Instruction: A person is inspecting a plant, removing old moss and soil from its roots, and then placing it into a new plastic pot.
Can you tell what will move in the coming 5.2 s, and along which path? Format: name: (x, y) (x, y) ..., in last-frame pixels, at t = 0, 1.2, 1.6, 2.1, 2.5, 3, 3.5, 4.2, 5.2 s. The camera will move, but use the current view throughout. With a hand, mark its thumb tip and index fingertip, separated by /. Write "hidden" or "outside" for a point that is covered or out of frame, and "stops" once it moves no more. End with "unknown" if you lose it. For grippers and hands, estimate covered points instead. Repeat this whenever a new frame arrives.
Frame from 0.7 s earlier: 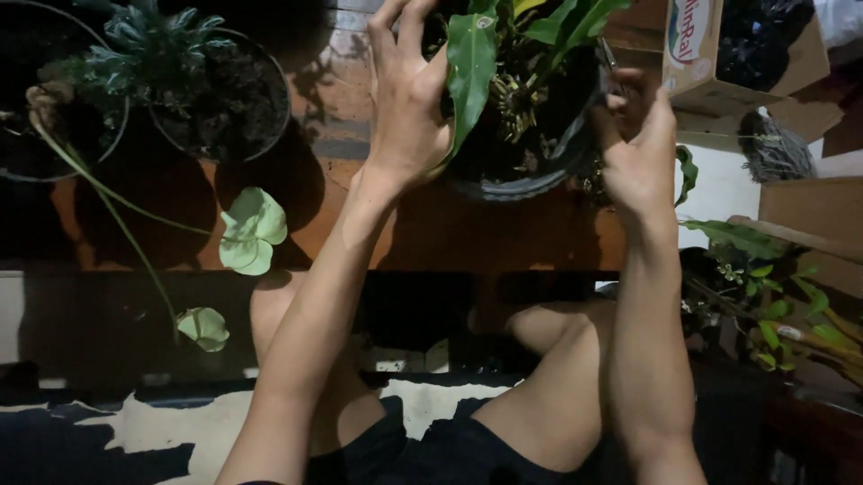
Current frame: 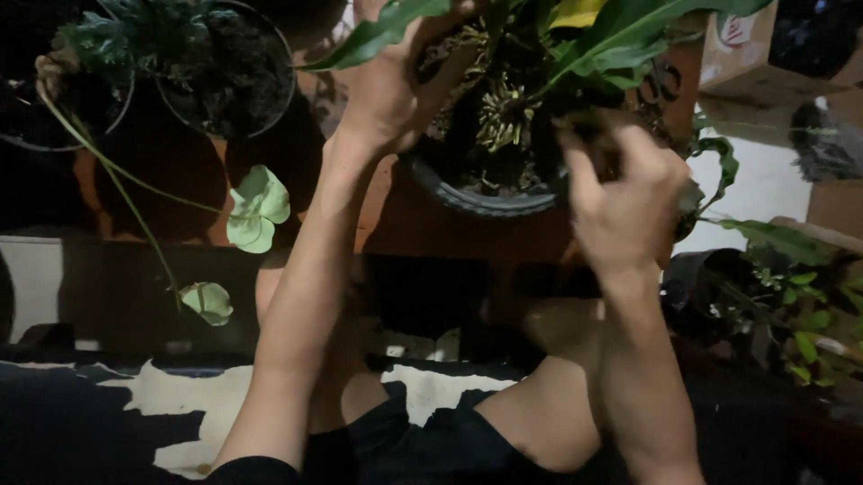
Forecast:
right hand: (566, 132)/(584, 122) (568, 115)/(571, 117) (535, 121)/(544, 123) (531, 133)/(534, 127) (536, 126)/(534, 127) (545, 128)/(542, 130) (681, 153)/(688, 147) (531, 121)/(536, 121) (612, 174)/(622, 191)

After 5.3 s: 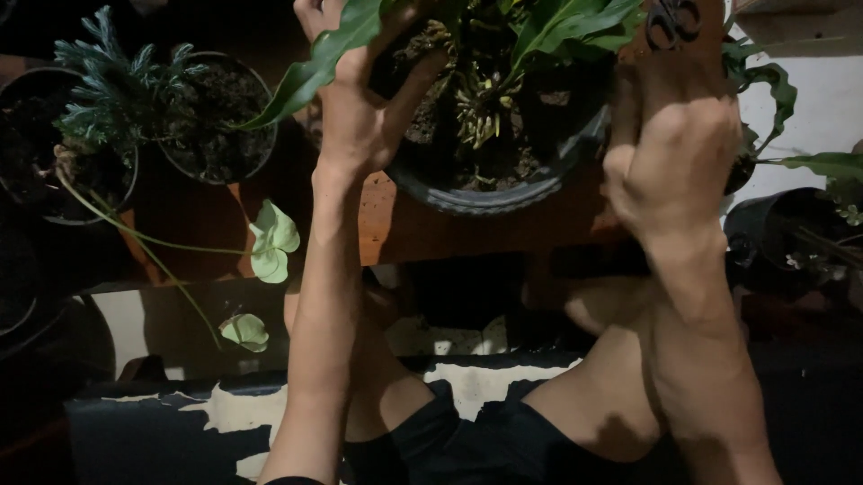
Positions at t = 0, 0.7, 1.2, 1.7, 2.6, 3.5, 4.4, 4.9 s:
leafy plant in dark plastic pot: (479, 110) (479, 110) (479, 110) (479, 110) (479, 110) (479, 110) (481, 102) (480, 87)
left hand: (444, 56)/(420, 7) (445, 58)/(417, 10) (444, 61)/(419, 10) (426, 95)/(406, 94) (525, 111)/(473, 92) (510, 111)/(492, 76) (420, 147)/(427, 131) (428, 183)/(386, 140)
right hand: (641, 147)/(658, 158) (514, 101)/(530, 99) (673, 40)/(673, 111) (642, 62)/(656, 80) (639, 69)/(642, 70) (607, 92)/(597, 46) (576, 118)/(605, 108) (569, 147)/(574, 115)

